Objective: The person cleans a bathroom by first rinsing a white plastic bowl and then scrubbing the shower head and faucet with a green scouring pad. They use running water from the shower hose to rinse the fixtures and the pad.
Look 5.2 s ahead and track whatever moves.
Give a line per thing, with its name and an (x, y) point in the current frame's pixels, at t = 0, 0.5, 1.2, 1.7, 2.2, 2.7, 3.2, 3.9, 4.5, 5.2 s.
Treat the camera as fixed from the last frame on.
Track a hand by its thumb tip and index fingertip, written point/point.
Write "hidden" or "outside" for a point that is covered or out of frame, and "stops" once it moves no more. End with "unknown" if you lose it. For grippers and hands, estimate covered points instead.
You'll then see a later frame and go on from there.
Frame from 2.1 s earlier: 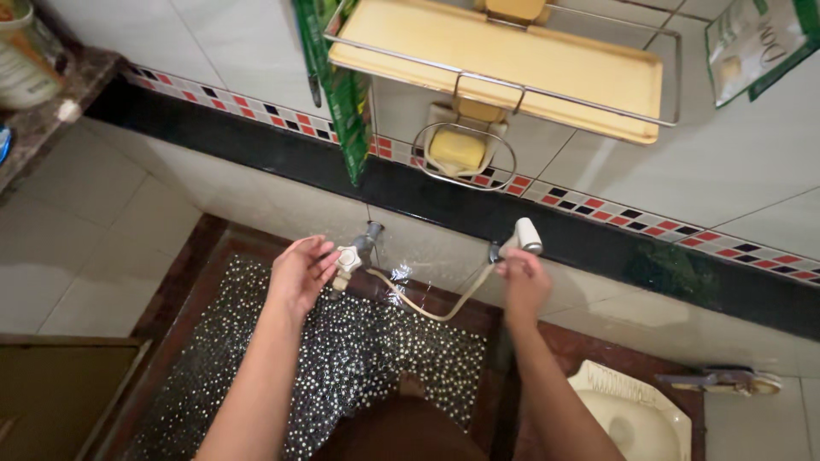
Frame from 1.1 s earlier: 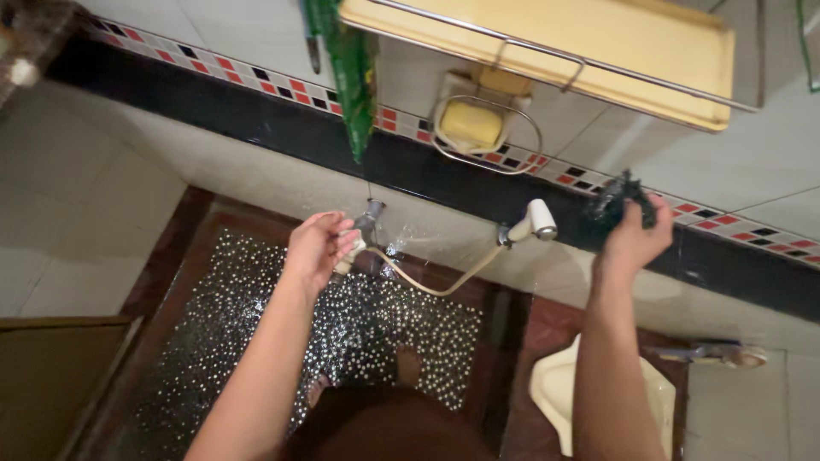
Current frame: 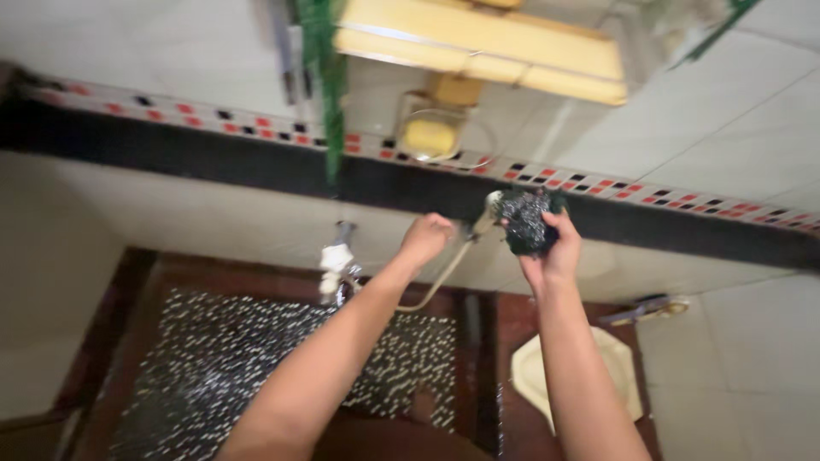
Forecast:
white handheld sprayer with hose: (491, 210) (512, 202) (552, 207) (420, 238) (322, 284) (283, 325) (315, 304) (407, 272) (389, 250) (342, 213)
green scouring pad: (528, 222) (532, 199) (552, 228) (444, 240) (301, 295) (265, 307) (305, 277) (417, 220) (398, 238) (342, 186)
left hand: (452, 228)/(451, 228) (495, 192)/(507, 214) (516, 225)/(505, 224) (427, 221)/(422, 192) (360, 270)/(347, 247) (321, 266)/(225, 241) (346, 262)/(244, 224) (407, 261)/(306, 177) (402, 258)/(344, 205) (368, 225)/(362, 237)
right hand: (543, 214)/(538, 195) (530, 189)/(531, 178) (528, 228)/(518, 193) (419, 253)/(425, 213) (289, 253)/(280, 252) (278, 274)/(286, 271) (311, 266)/(313, 259) (408, 171)/(382, 177) (369, 268)/(371, 223) (316, 202)/(332, 170)

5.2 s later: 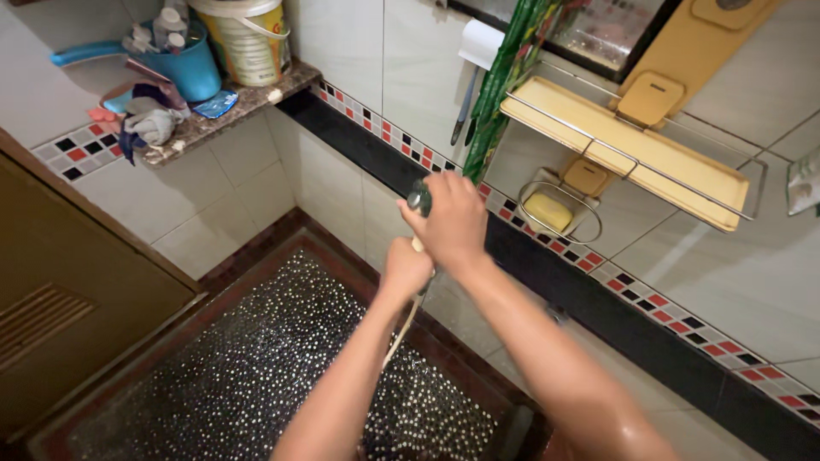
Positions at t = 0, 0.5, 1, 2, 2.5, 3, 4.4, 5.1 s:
white handheld sprayer with hose: (418, 224) (420, 238) (419, 248) (425, 241) (414, 241) (406, 242) (436, 212) (459, 235)
green scouring pad: (422, 197) (421, 211) (467, 200) (453, 233) (423, 225) (416, 234) (497, 217) (482, 245)
left hand: (439, 252)/(432, 261) (429, 271)/(422, 275) (430, 264)/(419, 259) (426, 282)/(422, 285) (421, 276)/(416, 276) (420, 269)/(418, 274) (441, 261)/(432, 268) (461, 299)/(451, 287)
right hand: (405, 210)/(425, 191) (406, 228)/(415, 214) (389, 224)/(411, 222) (481, 182)/(458, 189) (409, 223)/(406, 197) (401, 240)/(410, 203) (544, 184)/(492, 176) (488, 208)/(418, 206)

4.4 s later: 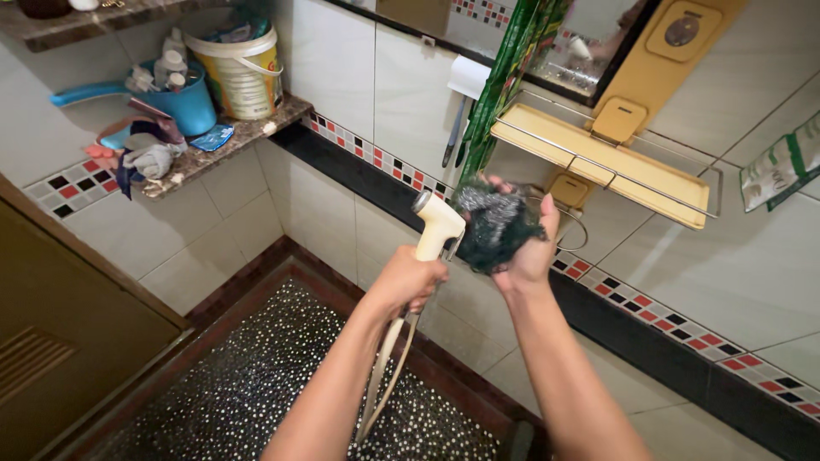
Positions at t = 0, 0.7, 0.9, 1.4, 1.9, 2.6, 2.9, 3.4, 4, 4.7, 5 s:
white handheld sprayer with hose: (437, 227) (460, 247) (456, 251) (421, 252) (441, 241) (429, 207) (435, 207) (402, 190) (407, 196) (433, 221) (432, 232)
green scouring pad: (496, 227) (484, 251) (482, 259) (436, 237) (458, 240) (450, 223) (439, 264) (411, 224) (411, 237) (448, 239) (444, 246)
left hand: (444, 272)/(436, 279) (466, 306)/(455, 296) (459, 302)/(450, 295) (440, 288)/(431, 287) (456, 287)/(444, 285) (454, 284)/(443, 292) (452, 306)/(441, 305) (432, 257)/(426, 251) (426, 267)/(428, 271) (446, 306)/(447, 287) (449, 314)/(433, 302)
right hand: (536, 195)/(490, 190) (489, 218)/(424, 219) (464, 235)/(434, 212) (408, 238)/(425, 206) (459, 196)/(422, 211) (485, 190)/(429, 192) (469, 235)/(420, 229) (409, 195)/(407, 182) (418, 196)/(395, 195) (481, 189)/(404, 201) (476, 194)/(400, 209)

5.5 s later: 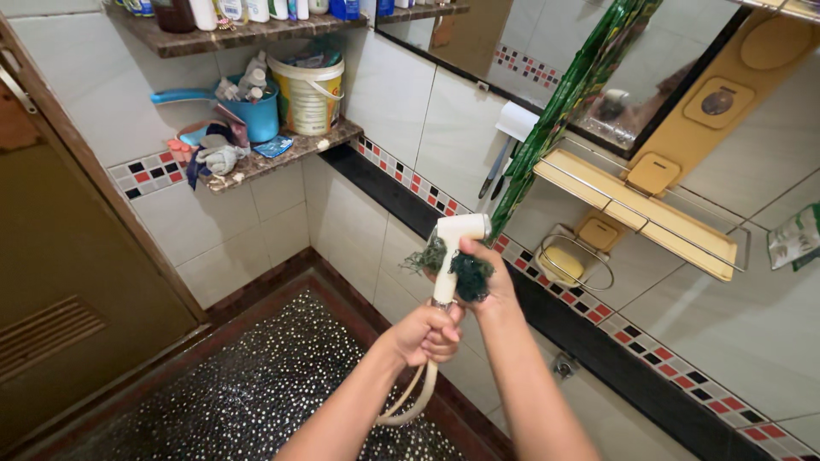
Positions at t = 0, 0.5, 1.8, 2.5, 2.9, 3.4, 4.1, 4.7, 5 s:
white handheld sprayer with hose: (454, 250) (445, 258) (447, 281) (458, 261) (453, 261) (436, 230) (417, 230) (476, 206) (452, 207)
green scouring pad: (464, 271) (470, 274) (474, 293) (474, 266) (475, 244) (462, 250) (421, 297) (459, 286) (445, 289)
left hand: (455, 334)/(440, 325) (455, 330)/(443, 324) (406, 308)/(405, 302) (443, 311)/(437, 315) (452, 307)/(452, 314) (443, 298)/(438, 281) (381, 242)/(431, 282) (428, 273)/(427, 319) (445, 289)/(430, 320)
right hand: (465, 242)/(445, 229) (453, 247)/(456, 240) (465, 234)/(473, 247) (495, 214)/(459, 218) (476, 197)/(470, 214) (503, 211)/(447, 216) (400, 278)/(409, 263) (479, 250)/(438, 253) (435, 255)/(424, 254)

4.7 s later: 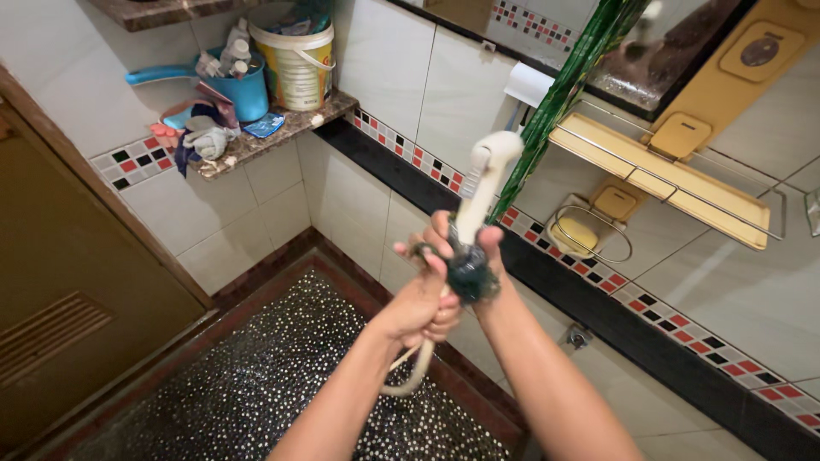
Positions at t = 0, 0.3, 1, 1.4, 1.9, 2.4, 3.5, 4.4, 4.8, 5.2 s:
white handheld sprayer with hose: (482, 183) (455, 185) (478, 189) (459, 195) (459, 164) (458, 166) (430, 137) (445, 160) (450, 170) (455, 153)
green scouring pad: (468, 271) (452, 275) (468, 283) (425, 271) (444, 260) (434, 265) (434, 253) (433, 264) (463, 271) (445, 260)
left hand: (433, 257)/(435, 303) (452, 272)/(438, 304) (429, 254)/(439, 301) (411, 247)/(418, 265) (425, 237)/(425, 273) (402, 235)/(415, 272) (403, 223)/(424, 274) (414, 241)/(427, 280) (431, 259)/(440, 324) (408, 233)/(419, 279)
right hand: (488, 233)/(444, 237) (440, 240)/(428, 238) (473, 242)/(448, 246) (416, 217)/(420, 228) (427, 220)/(423, 217) (417, 216)/(413, 223) (444, 181)/(402, 202) (416, 200)/(414, 224) (494, 217)/(443, 247) (443, 201)/(419, 218)

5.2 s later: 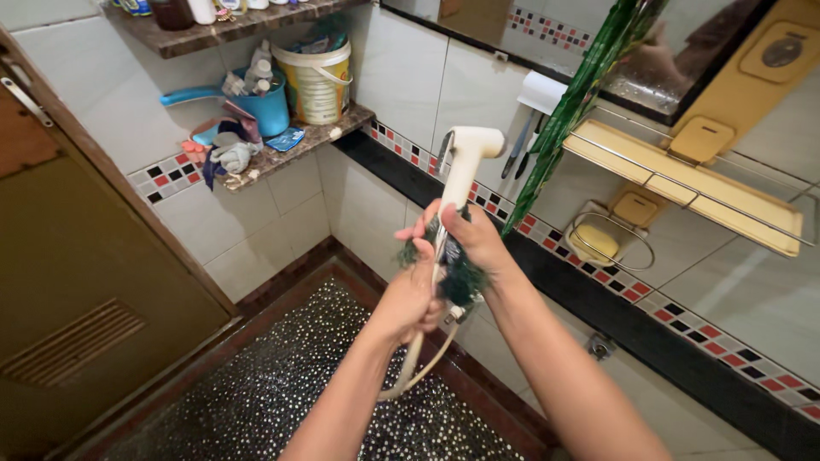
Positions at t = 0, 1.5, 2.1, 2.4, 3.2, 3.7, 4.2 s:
white handheld sprayer with hose: (464, 165) (423, 148) (362, 180) (395, 157) (344, 112) (325, 53) (331, 30)
green scouring pad: (455, 270) (448, 284) (422, 261) (436, 302) (400, 288) (390, 233) (406, 286)
left hand: (418, 244)/(430, 289) (452, 160)/(440, 158) (389, 163)/(390, 173) (420, 170)/(410, 183) (369, 121)/(382, 120) (358, 71)/(370, 75) outside/(323, 7)
right hand: (451, 212)/(429, 229) (460, 263)/(431, 243) (410, 273)/(413, 262) (429, 270)/(410, 277) (395, 269)/(403, 263) (383, 203)/(387, 208) (399, 254)/(401, 259)

